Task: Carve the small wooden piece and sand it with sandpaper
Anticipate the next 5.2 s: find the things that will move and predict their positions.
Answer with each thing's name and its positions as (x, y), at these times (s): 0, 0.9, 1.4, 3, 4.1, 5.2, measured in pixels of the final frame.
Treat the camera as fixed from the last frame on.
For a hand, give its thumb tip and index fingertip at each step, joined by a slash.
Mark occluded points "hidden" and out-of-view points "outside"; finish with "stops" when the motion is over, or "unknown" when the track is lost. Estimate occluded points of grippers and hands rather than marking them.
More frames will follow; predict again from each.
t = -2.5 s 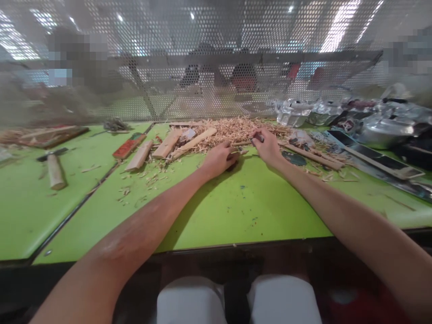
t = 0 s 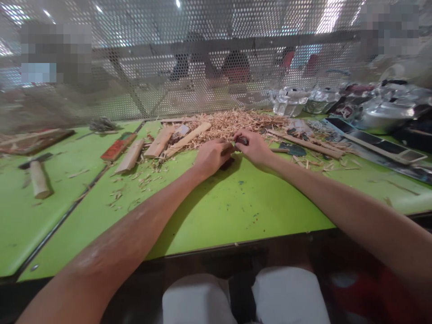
small carved wooden stick: (229, 147) (236, 151) (238, 155) (230, 150) (235, 155) (233, 156)
small folded dark sandpaper: (241, 140) (261, 122) (269, 143) hidden (253, 127) (249, 141)
right hand: (235, 145)/(233, 144) (256, 128)/(251, 127) (263, 147)/(265, 151) (255, 132)/(249, 131) (252, 144)/(241, 115) (242, 136)/(240, 145)

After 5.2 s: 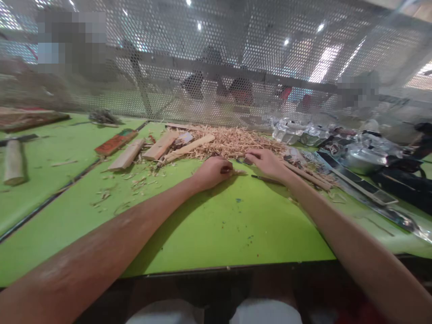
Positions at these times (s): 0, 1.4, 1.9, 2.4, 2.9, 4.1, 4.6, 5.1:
small carved wooden stick: (231, 171) (216, 172) (215, 172) stops
small folded dark sandpaper: (248, 160) (245, 159) (241, 166) (241, 166) (240, 171) stops
left hand: (231, 172)/(232, 173) (232, 177)/(232, 172) (235, 172)/(228, 175) (233, 173)/(227, 177) (231, 175)/(225, 178) (230, 176)/(223, 179) stops
right hand: (243, 154)/(239, 162) (245, 156)/(249, 158) (238, 173)/(237, 170) (241, 169)/(235, 170) (239, 172)/(234, 173) stops

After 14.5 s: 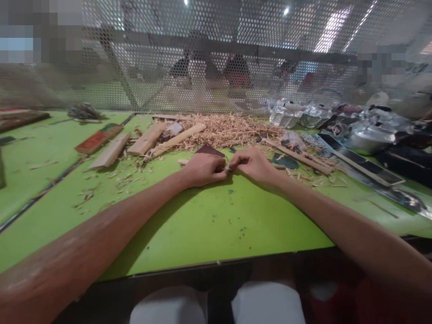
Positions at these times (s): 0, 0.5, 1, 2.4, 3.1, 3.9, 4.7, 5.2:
small folded dark sandpaper: (232, 167) (233, 166) (236, 156) (236, 161) (234, 161) stops
right hand: (230, 167)/(231, 172) (231, 165)/(231, 171) (231, 159)/(232, 156) (227, 169)/(230, 163) (227, 167)/(231, 161) (225, 167)/(230, 161) stops

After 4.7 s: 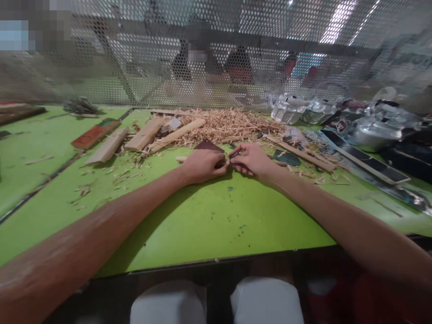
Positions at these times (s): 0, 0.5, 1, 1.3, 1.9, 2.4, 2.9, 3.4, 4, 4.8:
right hand: (225, 162)/(229, 157) (223, 165)/(227, 159) (228, 159)/(230, 155) (225, 159)/(230, 154) (224, 161)/(229, 156) (225, 156)/(229, 152) (231, 154)/(231, 146) (233, 141)/(236, 152) (224, 152)/(229, 156) (228, 157)/(229, 155)

